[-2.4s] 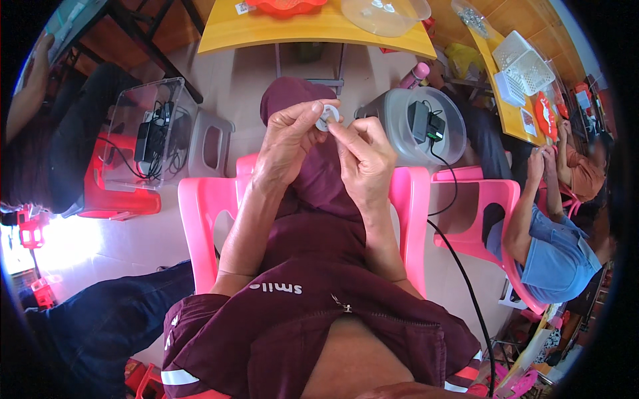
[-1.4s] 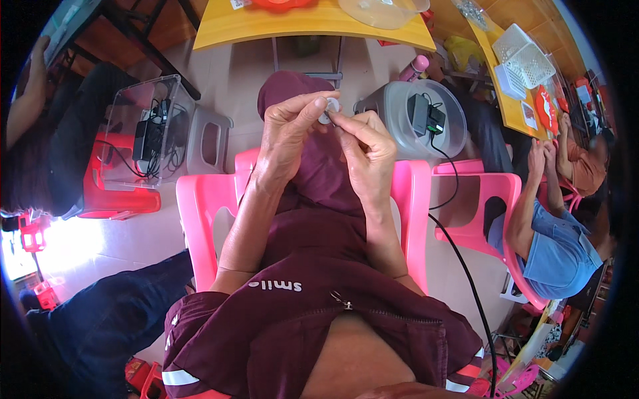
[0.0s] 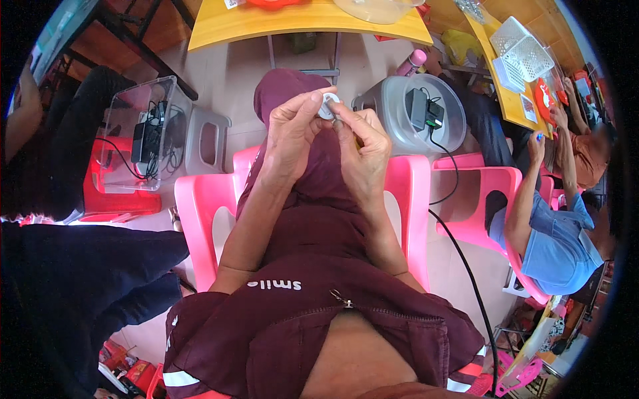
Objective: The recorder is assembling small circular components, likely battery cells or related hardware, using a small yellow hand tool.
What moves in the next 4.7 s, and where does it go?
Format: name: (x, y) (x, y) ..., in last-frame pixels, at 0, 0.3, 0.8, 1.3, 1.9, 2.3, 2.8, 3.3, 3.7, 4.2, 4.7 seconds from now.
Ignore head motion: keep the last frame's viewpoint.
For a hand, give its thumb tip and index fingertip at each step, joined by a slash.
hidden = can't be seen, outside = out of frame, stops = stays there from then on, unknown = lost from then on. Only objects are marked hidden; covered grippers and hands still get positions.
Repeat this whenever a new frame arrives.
yellow-handled screwdriver: (339, 122) (349, 136) (351, 129) (351, 133) (353, 139) (354, 129) (357, 139) (356, 140) (356, 140) (359, 136) (361, 140)
left hand: (315, 94)/(333, 90) (314, 97)/(330, 90) (313, 97)/(330, 87) (316, 99)/(331, 90) (332, 114)/(331, 94) (335, 114)/(336, 95) (336, 117)/(337, 96) (336, 117)/(337, 98) (336, 117)/(338, 100) (335, 117)/(342, 103) (316, 104)/(340, 98)
right hand: (338, 121)/(335, 102) (340, 122)/(336, 102) (343, 123)/(348, 97) (342, 126)/(345, 98) (339, 126)/(341, 103) (346, 124)/(347, 103) (344, 126)/(344, 104) (343, 127)/(343, 105) (345, 128)/(345, 109) (352, 128)/(353, 111) (350, 129)/(351, 114)

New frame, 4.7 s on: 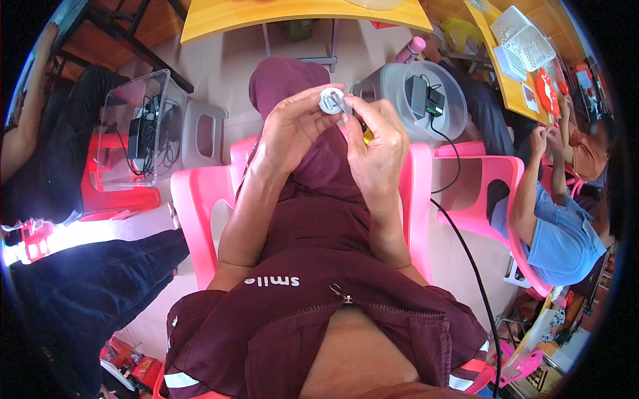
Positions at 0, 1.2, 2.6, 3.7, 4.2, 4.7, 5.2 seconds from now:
yellow-handled screwdriver: (361, 128) (366, 126) (355, 122) (330, 125) (351, 85) (410, 29) (402, 12)
left hand: (314, 91)/(338, 85) (315, 92)/(334, 87) (327, 101)/(339, 92) (315, 106)/(313, 92) (311, 107)/(313, 96) (312, 111)/(315, 100) (312, 116)/(315, 105)
right hand: (349, 117)/(350, 101) (356, 113)/(353, 100) (352, 113)/(353, 114) (325, 106)/(321, 91) (349, 89)/(350, 70) (401, 27)/(408, 26) (399, 13)/(406, 6)

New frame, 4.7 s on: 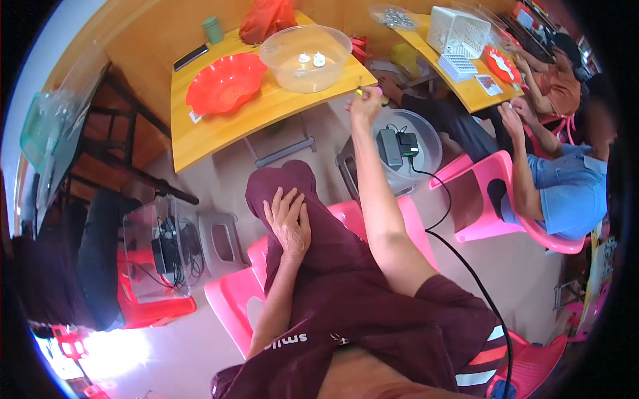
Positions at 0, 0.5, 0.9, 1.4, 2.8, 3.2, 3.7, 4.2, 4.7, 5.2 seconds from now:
yellow-handled screwdriver: (359, 91) (347, 75) stops
left hand: (303, 206)/(302, 195) (304, 210)/(304, 200) (303, 211)/(304, 201) (284, 193)/(276, 180) (299, 195)/(299, 190) (295, 201)/(294, 193) (277, 202)/(262, 186) (278, 154)/(273, 150) (256, 167)/(272, 171) (253, 172)/(270, 170)
right hand: (352, 93)/(357, 89) (345, 79)/(348, 68) (343, 83)/(349, 68) (338, 87)/(347, 65) (286, 141)/(286, 139) (297, 162)/(297, 159) (281, 206)/(281, 176) (257, 178)/(254, 169) (273, 220)/(261, 197) (244, 89)/(258, 94)

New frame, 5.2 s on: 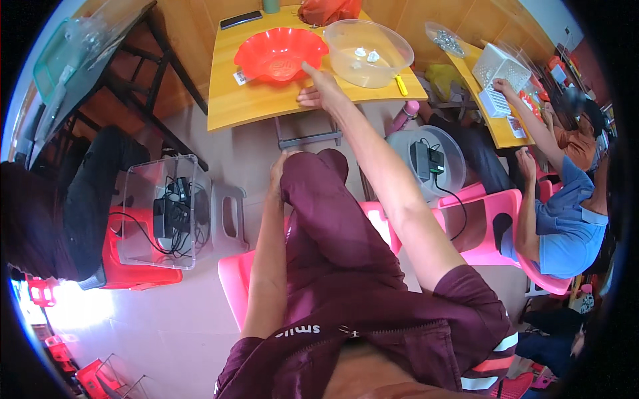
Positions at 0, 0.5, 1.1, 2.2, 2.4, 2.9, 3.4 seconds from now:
red scalloped plastic bowl: (281, 55) (282, 52) (279, 57) (229, 81) (229, 81) (229, 81) (249, 49)
left hand: (284, 150)/(301, 152) (285, 151)/(303, 152) (284, 152)/(301, 152) (273, 153)/(290, 150) (270, 153)/(286, 149) (231, 69)/(211, 82) (231, 75)/(220, 70)
right hand: (301, 64)/(310, 73) (303, 64)/(295, 67) (312, 68)/(301, 73) (292, 157)/(293, 153) (290, 157)/(291, 153) (384, 65)/(387, 52) (382, 87)/(383, 69)

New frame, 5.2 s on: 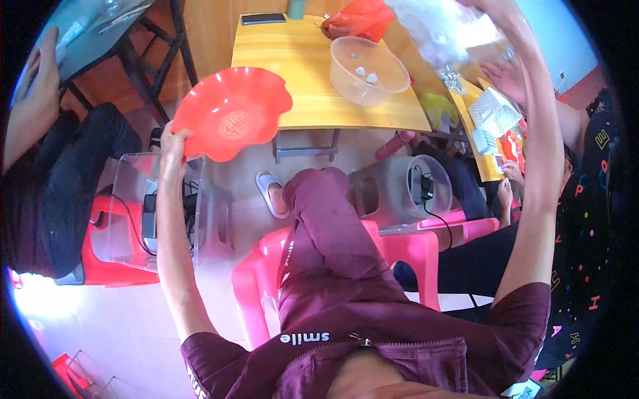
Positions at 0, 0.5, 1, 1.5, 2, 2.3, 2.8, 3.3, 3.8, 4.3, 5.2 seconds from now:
yellow-handled screwdriver: hidden hidden (344, 77) (425, 94) (474, 152) (500, 143) (471, 129) (480, 137) (417, 191) (427, 206) (431, 225)
red scalloped plastic bowl: (232, 113) (213, 148) (197, 182) (220, 159) (394, 169) (459, 114) (422, 96) (428, 107) stops
clear rectangular bin of white components: (444, 28) (286, 13) (304, 57) (339, 67) (347, 74) (347, 74) (322, 70) (303, 76) stops
small white round plastic component: hidden hidden hidden hidden hidden hidden hidden hidden hidden (399, 169) (399, 217)
left hand: (187, 142)/(184, 129) (174, 171)/(169, 153) (154, 200)/(149, 177) (173, 176)/(167, 142) (343, 144)/(335, 106) (327, 95)/(325, 73) (350, 92)/(341, 91) (351, 68)/(348, 57) (337, 51)/(332, 50) (398, 155)/(398, 159) (392, 212)/(396, 203)
right hand: (427, 2)/(442, 9) outside (338, 81)/(348, 75) (395, 85)/(397, 73) (454, 151)/(452, 139) (488, 133)/(488, 131) (465, 117)/(463, 121) (474, 117)/(470, 111) (408, 174)/(403, 171) (416, 188)/(406, 181) (405, 217)/(407, 207)

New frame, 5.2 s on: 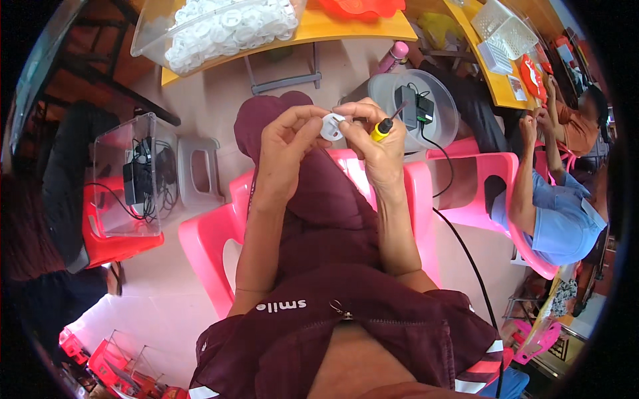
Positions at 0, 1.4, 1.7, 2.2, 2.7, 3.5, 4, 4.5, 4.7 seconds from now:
yellow-handled screwdriver: (383, 128) (343, 127) (344, 130) (344, 133) (361, 156) (356, 153) (356, 159) hidden hidden
small white round plastic component: (332, 127) (327, 111) (329, 110) (330, 111) (325, 111) (314, 110) (309, 122) stops
left hand: (317, 122)/(324, 110) (312, 115)/(319, 98) (319, 119)/(321, 93) (323, 124)/(323, 94) (320, 124)/(319, 95) (304, 117)/(310, 94) (303, 123)/(314, 104) (304, 119)/(311, 103) (306, 118)/(310, 102)
right hand: (341, 125)/(338, 111) (342, 140)/(343, 106) (344, 140)/(340, 109) (341, 140)/(338, 111) (342, 137)/(335, 111) (346, 141)/(332, 115) (335, 141)/(328, 115) (332, 141)/(322, 117) (331, 143)/(318, 119)

